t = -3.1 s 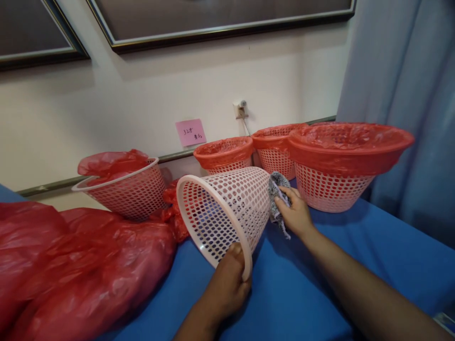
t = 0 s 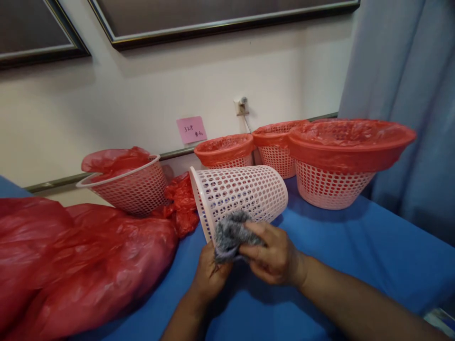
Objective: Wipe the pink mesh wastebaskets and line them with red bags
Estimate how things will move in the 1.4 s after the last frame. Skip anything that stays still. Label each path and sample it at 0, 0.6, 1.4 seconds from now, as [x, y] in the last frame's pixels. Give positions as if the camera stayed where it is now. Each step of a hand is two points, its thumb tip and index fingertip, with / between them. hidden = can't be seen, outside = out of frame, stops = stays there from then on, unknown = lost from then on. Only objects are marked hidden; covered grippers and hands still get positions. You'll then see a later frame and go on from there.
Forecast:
unlined pale pink mesh wastebasket: [238, 199] [238, 199] [224, 200]
gray speckled cleaning cloth: [233, 236] [243, 230] [232, 241]
left hand: [237, 253]/[240, 239] [247, 268]/[260, 252] [240, 255]/[238, 237]
right hand: [253, 256]/[237, 248] [252, 268]/[236, 258] [254, 272]/[233, 265]

